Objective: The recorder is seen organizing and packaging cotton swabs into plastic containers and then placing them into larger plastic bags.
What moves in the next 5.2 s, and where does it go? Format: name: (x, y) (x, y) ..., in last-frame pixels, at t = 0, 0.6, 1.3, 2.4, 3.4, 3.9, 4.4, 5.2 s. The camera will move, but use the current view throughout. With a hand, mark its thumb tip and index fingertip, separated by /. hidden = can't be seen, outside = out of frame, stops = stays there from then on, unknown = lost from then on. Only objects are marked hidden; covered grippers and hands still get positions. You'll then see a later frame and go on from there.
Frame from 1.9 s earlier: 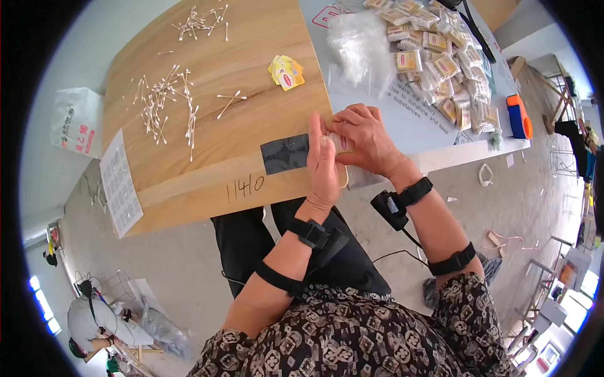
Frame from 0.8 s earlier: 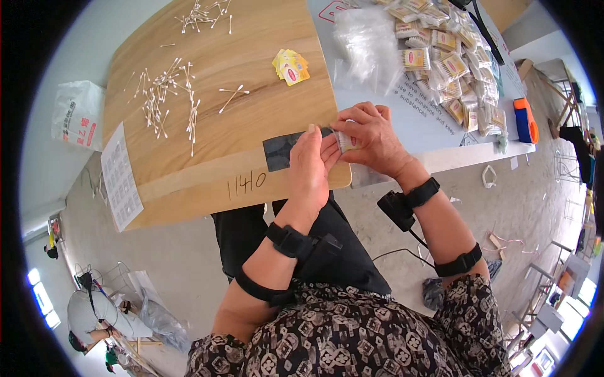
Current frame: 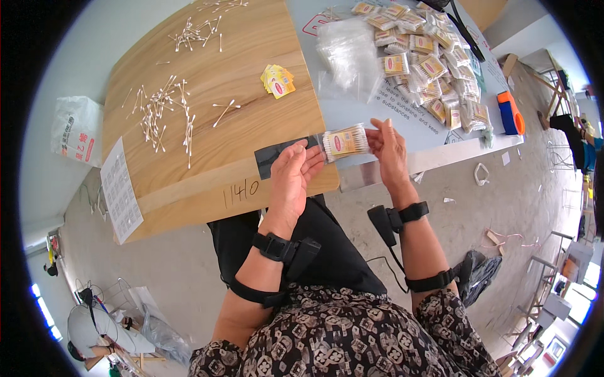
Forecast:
clear packet of cotton swabs with yellow label: (345, 142) (353, 140) (340, 144) (289, 169) (256, 191) stops
left hand: (300, 145)/(307, 143) (362, 173)/(348, 131) (318, 162)/(315, 136) (268, 179)/(269, 174) (247, 178)/(242, 180) (246, 185)/(241, 184) (239, 186)/(238, 184) (237, 191)/(235, 192)
right hand: (388, 119)/(368, 122) (400, 135)/(348, 124) (353, 116)/(358, 127) (295, 144)/(281, 154) (256, 181)/(260, 177) (258, 180)/(264, 176) (261, 181)/(264, 178) (271, 177)/(268, 177)

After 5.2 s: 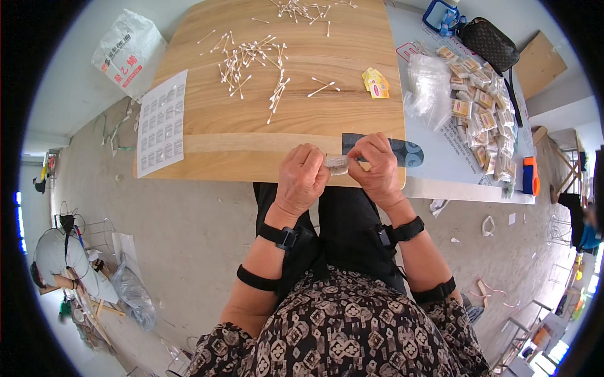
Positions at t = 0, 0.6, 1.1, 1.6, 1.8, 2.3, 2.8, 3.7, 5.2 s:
left hand: (317, 161)/(319, 160) (328, 163)/(332, 156) (335, 165)/(333, 163) (334, 164)/(336, 161) (330, 164)/(334, 161) (333, 167)/(336, 164) (302, 164)/(302, 162) (336, 169)/(334, 159) (320, 154)/(335, 162)
right hand: (354, 160)/(355, 157) (345, 168)/(345, 158) (346, 162)/(351, 160) (346, 168)/(350, 163) (354, 168)/(358, 163) (351, 167)/(353, 165) (347, 171)/(351, 167) (355, 173)/(357, 169) (352, 190)/(357, 184)

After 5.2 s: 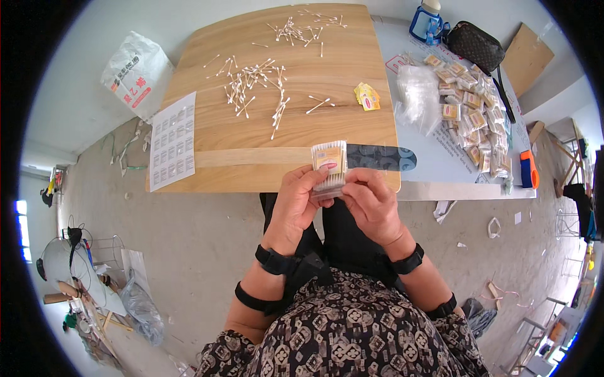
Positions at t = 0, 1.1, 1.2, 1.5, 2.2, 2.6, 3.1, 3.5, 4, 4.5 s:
clear packet of cotton swabs with yellow label: (328, 168) (344, 204) (344, 205) (345, 209) (344, 213) (340, 209) (338, 205) (338, 212) (354, 165) (341, 170)
left hand: (317, 162)/(332, 168) (366, 221)/(359, 194) (366, 220)/(360, 196) (367, 223)/(360, 204) (368, 232)/(362, 205) (365, 231)/(356, 199) (348, 227)/(342, 194) (362, 229)/(361, 198) (340, 193)/(335, 170) (341, 197)/(342, 194)
right hand: (347, 191)/(351, 185) (350, 197)/(352, 196) (351, 197)/(353, 196) (349, 199)/(351, 197) (348, 198)/(348, 197) (347, 197)/(349, 196) (346, 194)/(348, 195) (345, 198)/(346, 196) (353, 187)/(356, 185) (348, 198)/(355, 199)

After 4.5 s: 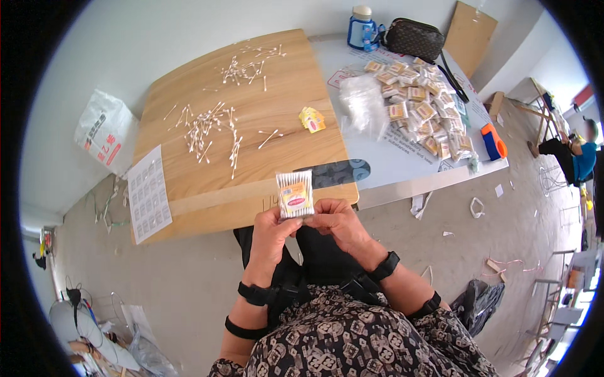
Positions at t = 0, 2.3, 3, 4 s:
clear packet of cotton swabs with yellow label: (295, 194) (469, 114) hidden hidden
left hand: (300, 219)/(301, 215) (281, 205)/(284, 209) (271, 190)/(271, 191) (272, 192)/(270, 190)
right hand: (308, 218)/(314, 218) (465, 110)/(468, 115) (373, 141)/(374, 139) (374, 143)/(381, 142)

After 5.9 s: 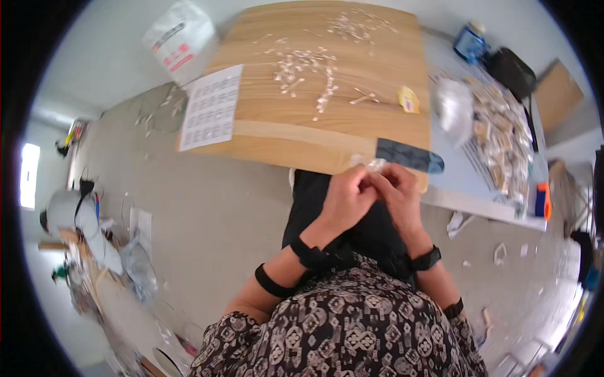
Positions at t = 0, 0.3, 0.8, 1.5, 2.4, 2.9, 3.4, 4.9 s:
small empty clear plastic bag: (368, 165) (380, 172) (383, 172) (383, 175) (384, 175) (383, 176) (391, 187) (457, 170)
left hand: (373, 185)/(372, 184) (382, 190)/(376, 191) (382, 190)/(376, 190) (389, 188)/(376, 192) (380, 177)/(375, 190) (377, 180)/(373, 190) (375, 181)/(373, 188) (442, 159)/(443, 156)
right hand: (375, 175)/(378, 182) (387, 179)/(384, 185) (388, 180)/(384, 184) (388, 182)/(381, 185) (385, 182)/(380, 184) (387, 180)/(380, 184) (393, 180)/(390, 190) (441, 177)/(436, 179)

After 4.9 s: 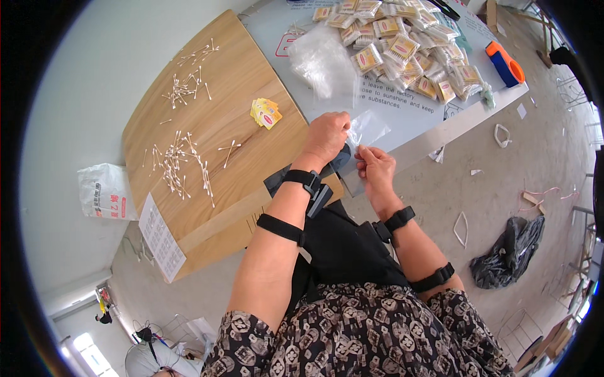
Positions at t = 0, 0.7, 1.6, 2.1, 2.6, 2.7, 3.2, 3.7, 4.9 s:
small empty clear plastic bag: (366, 130) (343, 149) (334, 154) stops
pair of cotton swabs: (229, 151) (229, 151) (229, 151) (232, 147) (253, 220) (252, 220) (257, 217) (255, 219) (253, 221)
single cotton swab: hidden hidden hidden (211, 193) (210, 205) (213, 208) (234, 218) (227, 222) (227, 222)
small bunch of cotton swabs: (207, 183) (207, 183) (202, 174) (223, 181) (224, 181) (224, 181) (224, 181) (224, 180) (250, 195)
left hand: (345, 128)/(343, 125) (326, 139)/(325, 138) (230, 178)/(219, 177) (231, 196)/(223, 196) (230, 202)/(225, 202) (232, 204)/(227, 205) (251, 208)/(247, 205) (225, 191)/(214, 187) (214, 163)/(208, 167)
right hand: (360, 146)/(356, 151) (339, 165)/(337, 171) (344, 181)/(349, 185) (244, 144)/(240, 133) (266, 213)/(264, 209) (266, 215)/(261, 210) (268, 212)/(253, 192) (267, 214)/(255, 196) (264, 216)/(252, 192)

